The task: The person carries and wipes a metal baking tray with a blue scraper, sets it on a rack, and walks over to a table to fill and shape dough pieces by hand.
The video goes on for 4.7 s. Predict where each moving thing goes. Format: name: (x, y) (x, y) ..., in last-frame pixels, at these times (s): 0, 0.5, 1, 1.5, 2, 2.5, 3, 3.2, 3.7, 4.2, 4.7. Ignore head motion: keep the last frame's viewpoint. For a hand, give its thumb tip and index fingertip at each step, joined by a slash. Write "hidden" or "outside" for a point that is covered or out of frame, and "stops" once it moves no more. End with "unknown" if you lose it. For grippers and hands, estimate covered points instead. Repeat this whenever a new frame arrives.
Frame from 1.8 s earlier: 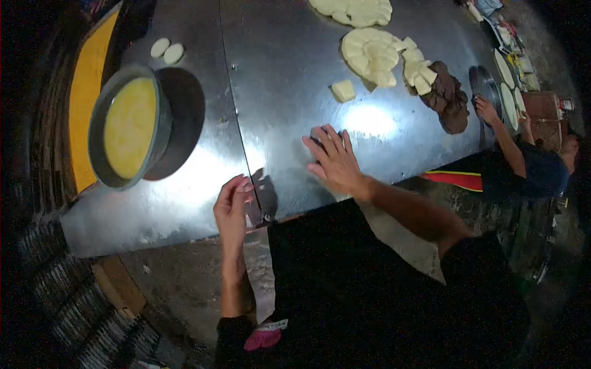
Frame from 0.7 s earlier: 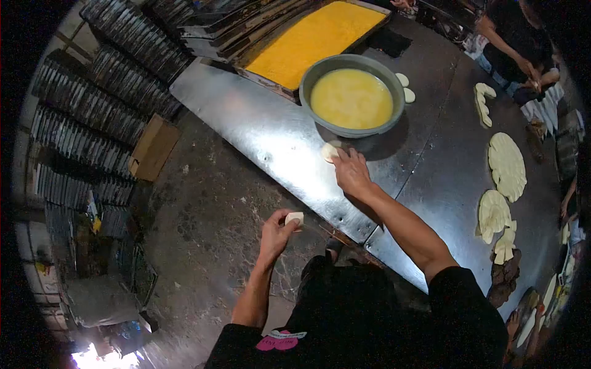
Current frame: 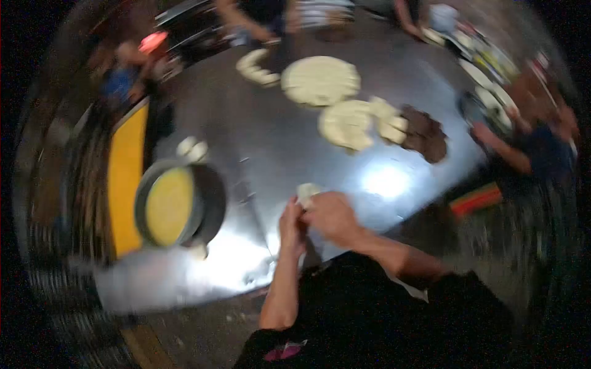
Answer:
pale dough piece: (307, 196) (315, 194) (331, 189) (273, 222) (276, 218) (344, 182) (324, 180) (271, 213) (239, 247) (311, 239) (315, 235)
small lump of brown filling: hidden hidden (398, 136) (348, 170) (280, 216) (346, 182) hidden hidden hidden hidden hidden
left hand: (293, 202)/(301, 201) (315, 193)/(313, 189) (326, 185)/(328, 186) (269, 216)/(276, 210) (273, 212)/(276, 205) (344, 179)/(343, 171) (321, 191)/(313, 176) (253, 206)/(274, 204) (217, 235)/(242, 232) (294, 230)/(310, 229) (234, 268)/(238, 263)
right hand: (309, 215)/(313, 209) (413, 139)/(417, 125) (404, 133)/(398, 132) (284, 218)/(274, 210) (353, 168)/(344, 159) (349, 173)/(341, 170) (336, 182)/(326, 169) (282, 208)/(278, 198) (249, 245)/(240, 235) (318, 244)/(308, 234) (305, 225)/(296, 206)

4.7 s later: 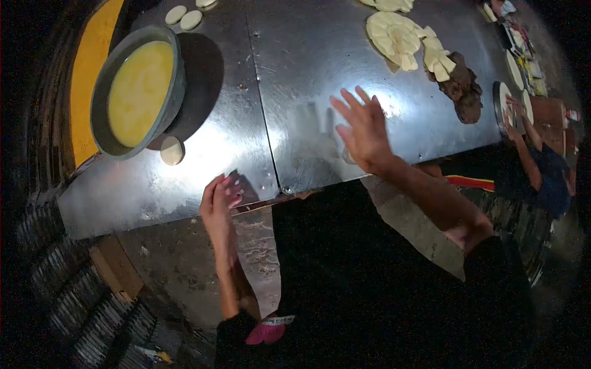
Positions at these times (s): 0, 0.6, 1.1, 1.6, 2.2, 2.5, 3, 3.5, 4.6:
pale dough piece: (349, 155) (367, 160) (379, 164) (191, 125) stops
pale dough piece: hidden hidden (323, 93) (228, 190) (201, 177) (286, 142) (365, 107) (394, 96) (314, 119)
left hand: (224, 183)/(228, 175) (384, 70)/(372, 63) (315, 100)/(304, 95) (236, 200)/(223, 192) (198, 171)/(196, 154) (265, 124)/(276, 131) (362, 105)/(361, 102) (388, 93)/(383, 88) (314, 121)/(307, 99)
right hand: (337, 138)/(333, 109) (332, 142)/(327, 117) (377, 163)/(370, 147) (223, 165)/(203, 162) (213, 186)/(206, 155) (288, 97)/(278, 124) (422, 109)/(427, 99) (473, 89)/(471, 86) (331, 136)/(325, 120)

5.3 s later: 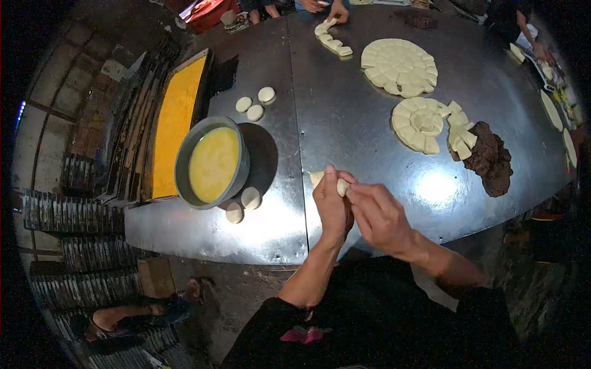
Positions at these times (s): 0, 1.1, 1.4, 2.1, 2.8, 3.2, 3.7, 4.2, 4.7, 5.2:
pale dough piece: (343, 187) (365, 234) (374, 236) (301, 238) (240, 235) stops
pale dough piece: (317, 179) (317, 179) (317, 179) (283, 222) (241, 276) (283, 234) (380, 199) (396, 189) (360, 190) (336, 200)
small lump of brown filling: hidden hidden hidden hidden hidden hidden hidden (474, 175) (363, 189) hidden
left hand: (328, 169)/(350, 179) (341, 231)/(347, 227) (308, 198)/(305, 186) (275, 215)/(274, 209) (234, 276)/(236, 272) (265, 229)/(275, 234) (382, 200)/(383, 195) (395, 187)/(396, 183) (356, 186)/(364, 181) (343, 205)/(343, 188)
right hand: (356, 198)/(355, 189) (357, 250)/(355, 243) (376, 239)/(370, 228) (350, 224)/(346, 204) (241, 251)/(236, 248) (273, 219)/(280, 227) (435, 201)/(438, 188) (475, 182)/(474, 181) (382, 205)/(378, 182) (347, 213)/(344, 201)

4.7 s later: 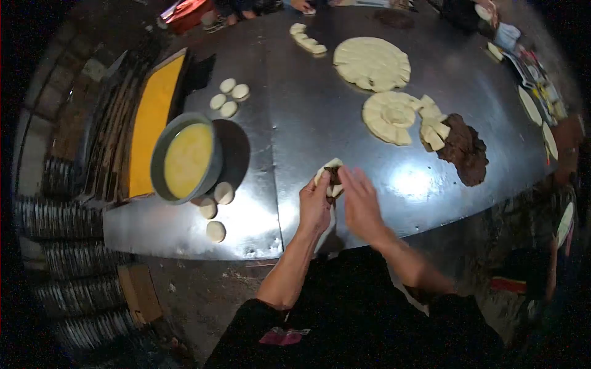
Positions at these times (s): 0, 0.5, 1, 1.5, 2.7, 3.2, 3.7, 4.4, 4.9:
pale dough piece: (330, 178) (305, 188) (315, 165) (296, 183) (327, 234) (232, 212) stops
mound of brown filling: (464, 149) (464, 149) (464, 149) (464, 149) (464, 149) (464, 149) (464, 149) (456, 153) (462, 166)
left hand: (325, 173)/(333, 169) (313, 192)/(312, 176) (294, 153)/(319, 159) (278, 171)/(298, 179) (239, 253)/(244, 247) (217, 275)/(221, 269) (343, 198)/(343, 187) (427, 120)/(425, 112) (455, 153)/(447, 136)
right hand: (352, 191)/(347, 168) (317, 199)/(314, 187) (321, 168)/(319, 156) (296, 192)/(289, 178) (326, 234)/(319, 215) (250, 227)/(241, 222) (421, 218)/(420, 212) (454, 122)/(453, 131) (474, 136)/(468, 136)

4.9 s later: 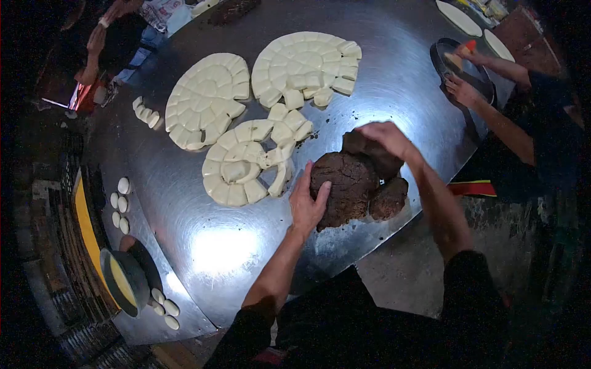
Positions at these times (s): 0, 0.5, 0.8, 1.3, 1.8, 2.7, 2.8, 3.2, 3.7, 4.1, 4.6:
pale dough piece: hidden hidden hidden hidden hidden (274, 185) (261, 197) (197, 277) (195, 305) (173, 326) (223, 282)
left hand: (328, 185)/(309, 163) (355, 166)/(344, 135) (353, 164)/(342, 132) (357, 166)/(346, 136) (365, 193)/(352, 159) (274, 195)/(268, 180) (260, 209)/(255, 197) (199, 283)/(188, 273) (190, 304)/(190, 294) (158, 323)/(166, 319) (223, 285)/(227, 276)
right hand: (363, 131)/(357, 130) (379, 168)/(382, 148) (406, 147)/(403, 131) (366, 138)/(355, 133) (372, 178)/(370, 154) (301, 185)/(293, 167) (285, 189)/(274, 175) (248, 289)/(236, 274) (200, 312)/(194, 295) (156, 316)/(167, 314) (302, 261)/(312, 244)

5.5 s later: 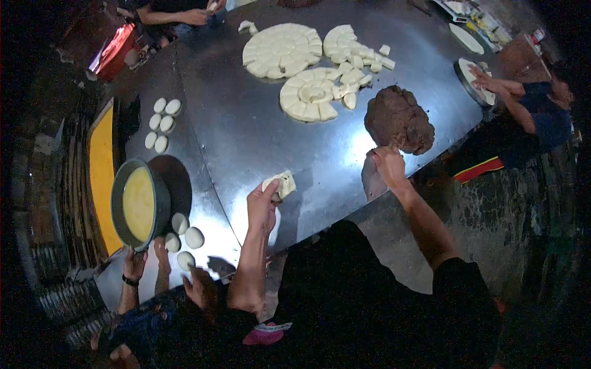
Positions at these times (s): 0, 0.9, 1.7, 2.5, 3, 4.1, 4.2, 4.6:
pale dough piece: (280, 185) (340, 134) (318, 175) (366, 117) (331, 179) (352, 194) (354, 195) (363, 196)
left hand: (277, 181)/(281, 178) (335, 124)/(342, 125) (313, 185)/(304, 162) (347, 106)/(362, 115) (311, 169)/(330, 170) (267, 271)/(268, 265) (266, 262)/(266, 256) (324, 120)/(321, 114)
right hand: (377, 153)/(379, 150) (352, 129)/(350, 122) (335, 175)/(327, 165) (372, 118)/(372, 110) (339, 187)/(334, 180) (336, 174)/(326, 153) (334, 191)/(325, 171) (374, 200)/(367, 192)

